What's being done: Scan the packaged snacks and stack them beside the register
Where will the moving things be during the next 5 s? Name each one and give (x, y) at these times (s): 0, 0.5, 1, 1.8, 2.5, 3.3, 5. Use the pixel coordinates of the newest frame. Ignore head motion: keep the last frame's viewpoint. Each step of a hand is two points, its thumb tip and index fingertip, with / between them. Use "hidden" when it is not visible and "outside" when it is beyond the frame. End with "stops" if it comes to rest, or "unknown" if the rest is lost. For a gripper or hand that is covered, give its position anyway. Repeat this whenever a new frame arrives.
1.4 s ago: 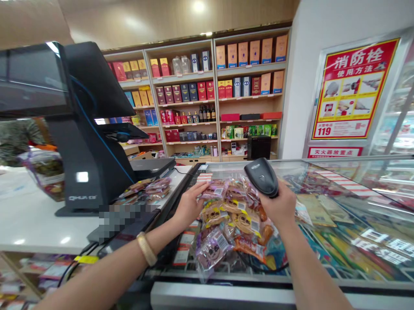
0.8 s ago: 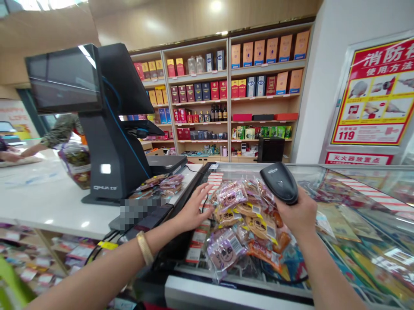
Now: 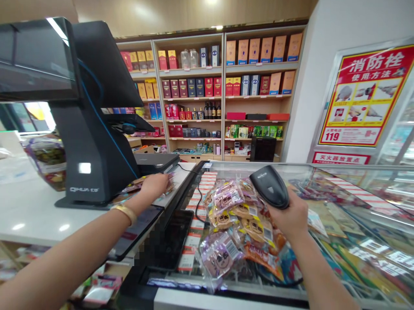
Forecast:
black handheld barcode scanner: (270, 187) (262, 192) (243, 208) (280, 188) (271, 192) (268, 195) (237, 216)
purple-trimmed snack packet: (168, 181) (194, 164) (209, 183) (238, 186) (224, 186) (224, 186) hidden
yellow-trimmed snack packet: (135, 185) (135, 185) (135, 185) (135, 185) (135, 185) (147, 173) (191, 195)
left hand: (167, 180)/(165, 181) (187, 177)/(189, 171) (201, 189)/(204, 186) (239, 190)/(235, 176) (141, 195)/(129, 186) (148, 172)/(146, 176) (193, 193)/(199, 192)
right hand: (266, 197)/(274, 201) (262, 204)/(263, 200) (248, 215)/(246, 208) (276, 197)/(281, 199) (268, 202)/(275, 205) (263, 205)/(268, 201) (248, 219)/(242, 212)

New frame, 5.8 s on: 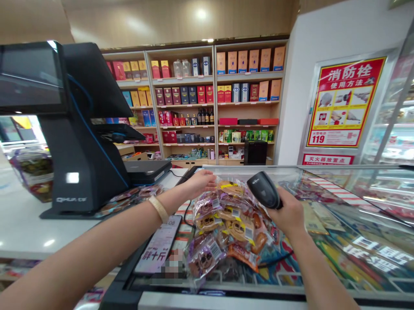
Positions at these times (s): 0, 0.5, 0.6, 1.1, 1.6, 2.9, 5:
black handheld barcode scanner: (265, 190) (262, 196) (261, 197) (260, 201) (258, 204) stops
purple-trimmed snack packet: (128, 195) (128, 195) (128, 195) (127, 194) (140, 177) (205, 194) (229, 190)
blue-trimmed clear snack packet: hidden hidden hidden hidden hidden (126, 205) (136, 174)
left hand: (220, 179)/(215, 175) (125, 191)/(120, 185) (123, 195)/(116, 188) (127, 195)/(126, 196) (131, 175)/(138, 174) (206, 188)/(202, 195) (136, 184)/(137, 178)
right hand: (264, 201)/(267, 195) (262, 204)/(263, 195) (260, 207)/(262, 198) (260, 208)/(261, 203) (258, 211)/(258, 206) (257, 210)/(258, 207) (256, 211)/(260, 210)

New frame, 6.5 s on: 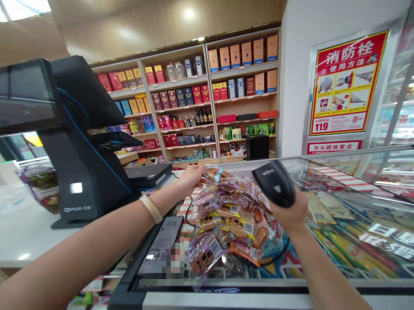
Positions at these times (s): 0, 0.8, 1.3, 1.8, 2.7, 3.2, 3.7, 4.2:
black handheld barcode scanner: (275, 183) (265, 193) (265, 194) (245, 206) (284, 182) (274, 187) (271, 193) (261, 198)
purple-trimmed snack packet: hidden hidden (151, 193) (176, 154) (228, 179) stops
blue-trimmed clear snack packet: hidden hidden hidden hidden (156, 198) (156, 198) (156, 197) (157, 186)
right hand: (268, 192)/(273, 191) (260, 201)/(263, 197) (261, 202)/(263, 197) (248, 210)/(246, 206) (269, 191)/(276, 188) (265, 195)/(271, 191) (263, 199)/(267, 193) (257, 205)/(260, 201)

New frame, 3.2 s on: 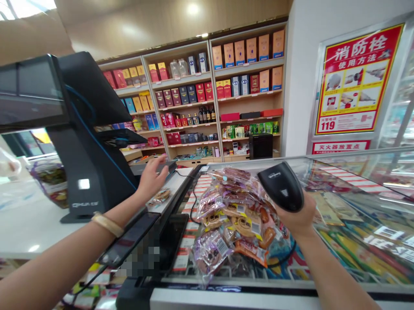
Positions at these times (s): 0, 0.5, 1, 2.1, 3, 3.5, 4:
black handheld barcode scanner: (282, 186) (278, 193) (268, 197) (285, 183) (288, 180) (287, 184) (303, 183)
blue-trimmed clear snack packet: (161, 195) (160, 194) (162, 183) (210, 159) (225, 179) stops
left hand: (168, 168)/(168, 159) (167, 197)/(155, 192) (160, 193)/(164, 171) (207, 174)/(206, 147) (255, 232)/(268, 208) (157, 196)/(154, 191) (166, 203)/(161, 194)
right hand: (272, 195)/(279, 191) (270, 199)/(274, 192) (264, 204)/(267, 201) (272, 192)/(280, 190) (275, 190)/(282, 185) (275, 192)/(282, 187) (285, 187)/(296, 194)

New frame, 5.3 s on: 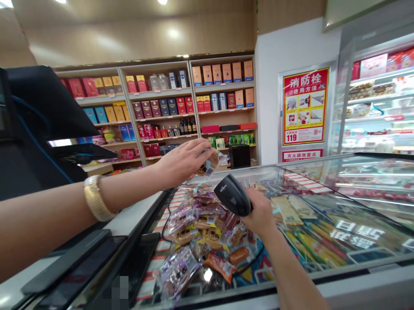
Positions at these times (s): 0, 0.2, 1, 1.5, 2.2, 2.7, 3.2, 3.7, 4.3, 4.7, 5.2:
black handheld barcode scanner: (233, 195) (232, 195) (242, 185) (225, 179) (228, 189) (227, 188) (231, 186) stops
blue-trimmed clear snack packet: (208, 161) (209, 162) (179, 202) (176, 197) (173, 202) (188, 204) (191, 204) (170, 226) stops
left hand: (194, 171)/(215, 152) (194, 171)/(216, 153) (190, 209)/(178, 189) (189, 207)/(175, 192) (173, 203)/(166, 199) (190, 203)/(186, 196) (186, 204)/(186, 200) (180, 205)/(182, 200) (183, 202)/(182, 191) (214, 187)/(203, 178) (195, 190)/(196, 188)
right hand: (239, 204)/(237, 199) (239, 204)/(236, 198) (240, 193)/(244, 195) (223, 189)/(228, 187) (225, 198)/(228, 194) (226, 195)/(230, 196) (229, 195)/(233, 193) stops

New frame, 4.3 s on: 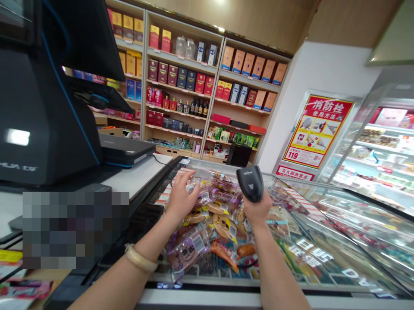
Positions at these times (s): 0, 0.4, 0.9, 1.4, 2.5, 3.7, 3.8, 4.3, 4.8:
black handheld barcode scanner: (250, 183) (249, 184) (249, 184) (248, 185) (236, 189) stops
blue-trimmed clear snack packet: (221, 177) (220, 176) (221, 176) (217, 178) (201, 166) (137, 185) stops
blue-trimmed clear snack packet: (197, 186) (197, 186) (197, 186) (197, 186) (197, 186) (197, 186) (197, 186) (180, 200) (175, 179)
left hand: (197, 184)/(197, 172) (228, 179)/(217, 166) (212, 175)/(212, 174) (206, 187)/(216, 177) (202, 175)/(200, 171) (159, 174)/(161, 169) (163, 174)/(169, 173) (185, 180)/(177, 191) (159, 172)/(173, 172)
right hand: (246, 191)/(249, 191) (244, 191)/(248, 191) (243, 191)/(247, 191) (242, 192)/(246, 188) (233, 198)/(236, 197) (236, 198)/(240, 199) (236, 198)/(241, 199) (234, 199)/(239, 198) (235, 199)/(238, 195)

